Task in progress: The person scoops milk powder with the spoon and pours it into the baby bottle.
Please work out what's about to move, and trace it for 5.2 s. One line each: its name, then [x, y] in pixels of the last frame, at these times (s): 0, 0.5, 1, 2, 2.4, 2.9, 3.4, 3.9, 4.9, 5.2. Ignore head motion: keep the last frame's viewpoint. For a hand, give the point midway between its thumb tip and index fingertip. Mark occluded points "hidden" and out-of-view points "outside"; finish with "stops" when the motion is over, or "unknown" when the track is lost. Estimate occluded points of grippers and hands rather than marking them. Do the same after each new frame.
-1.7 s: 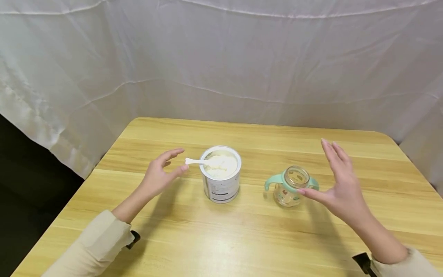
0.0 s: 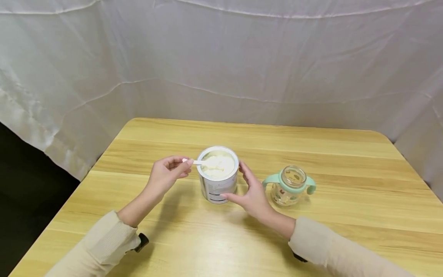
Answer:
left hand: [192, 161] [193, 162] [193, 164] [191, 159] [193, 162] [198, 168] [199, 173] [197, 172] [190, 163] [189, 164]

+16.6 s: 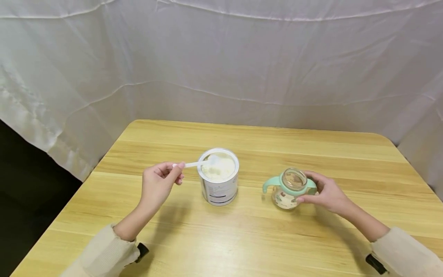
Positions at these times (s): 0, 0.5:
right hand: [297, 186] [304, 172]

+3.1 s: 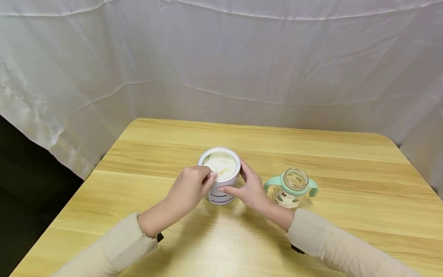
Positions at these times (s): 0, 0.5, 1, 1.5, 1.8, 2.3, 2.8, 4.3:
white plastic measuring spoon: [215, 173] [211, 169] [205, 166] [204, 167] [208, 166] [204, 166] stops
left hand: [214, 180] [211, 173] [199, 166] [199, 166] [202, 166] [197, 167] [192, 167] [187, 167]

